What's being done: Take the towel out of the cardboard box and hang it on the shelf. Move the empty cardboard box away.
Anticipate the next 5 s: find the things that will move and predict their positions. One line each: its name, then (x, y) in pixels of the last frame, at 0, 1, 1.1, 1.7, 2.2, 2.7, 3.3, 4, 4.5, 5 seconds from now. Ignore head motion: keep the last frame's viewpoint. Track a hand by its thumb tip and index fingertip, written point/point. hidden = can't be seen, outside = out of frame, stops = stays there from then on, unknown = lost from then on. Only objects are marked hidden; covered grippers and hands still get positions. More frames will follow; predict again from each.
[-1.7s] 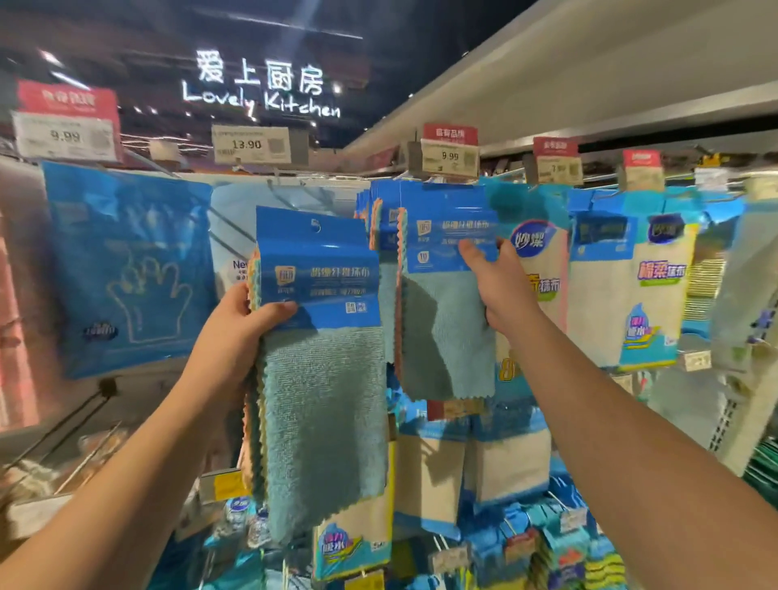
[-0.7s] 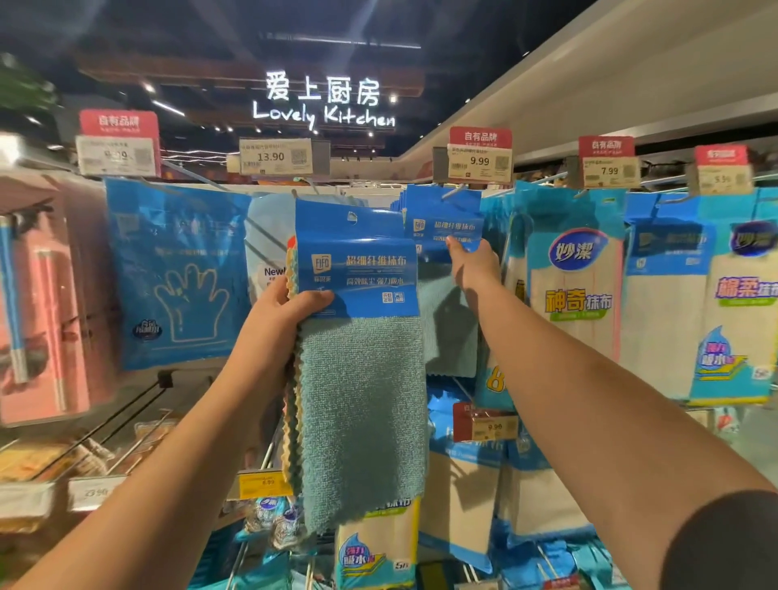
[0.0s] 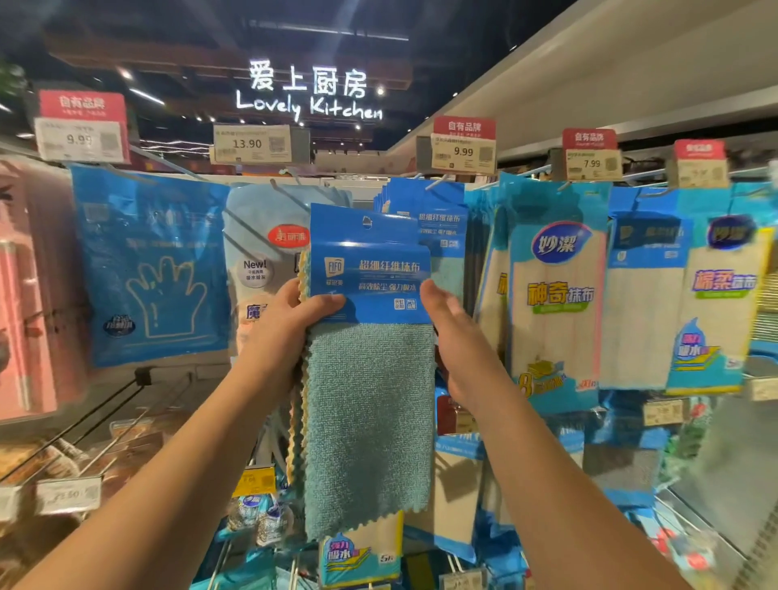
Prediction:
teal towel pack with blue header: (370, 365) (453, 301) (452, 300) (442, 287) (441, 283) (435, 193) hidden hidden hidden hidden
teal towel pack with blue header: hidden (325, 343) (326, 344) (338, 343) (354, 344) (405, 335) (448, 284) (429, 281) (436, 275) hidden
left hand: (340, 301)/(339, 280) (289, 256)/(295, 271) (288, 257)/(296, 276) (300, 257)/(309, 270) (320, 257)/(328, 271) (378, 255)/(381, 271) (425, 229)/(418, 231) (410, 235)/(394, 238) (277, 378)/(272, 373) unknown
right hand: (426, 276)/(415, 283) (473, 241)/(482, 232) (474, 241)/(481, 227) (454, 230)/(452, 225) (448, 230)/(471, 232) (438, 277)/(436, 272) (475, 223)/(469, 221) (456, 229)/(462, 244) (417, 351)/(439, 328) outside

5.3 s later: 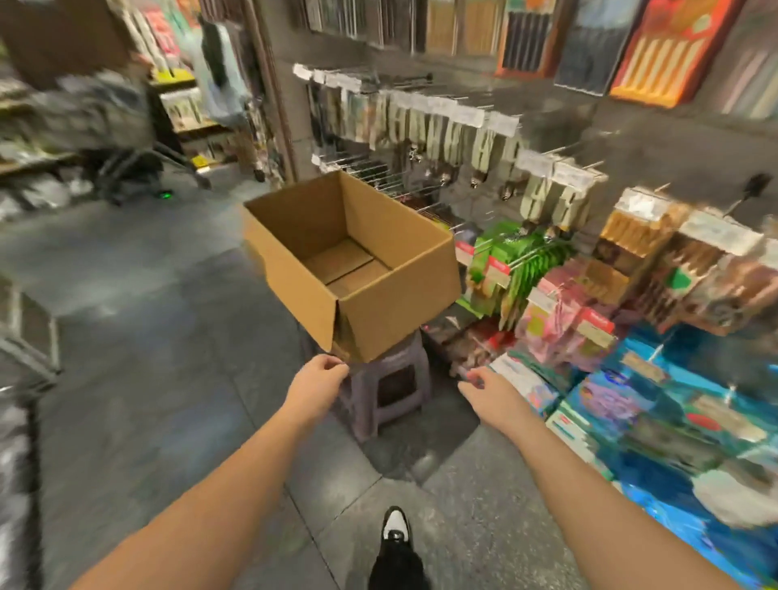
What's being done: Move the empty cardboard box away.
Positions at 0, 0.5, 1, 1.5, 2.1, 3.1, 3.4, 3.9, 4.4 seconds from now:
open brown cardboard box: (350, 265) (336, 241) (334, 242) (305, 302) (343, 485) hidden hidden hidden hidden
left hand: (344, 368)/(348, 371) (300, 265)/(291, 281) (308, 283)/(311, 283) (292, 357)/(287, 356) (299, 545)/(303, 557) unknown
right hand: (459, 381)/(465, 374) (378, 265)/(405, 285) (360, 290)/(380, 294) (363, 365)/(372, 358) outside unknown

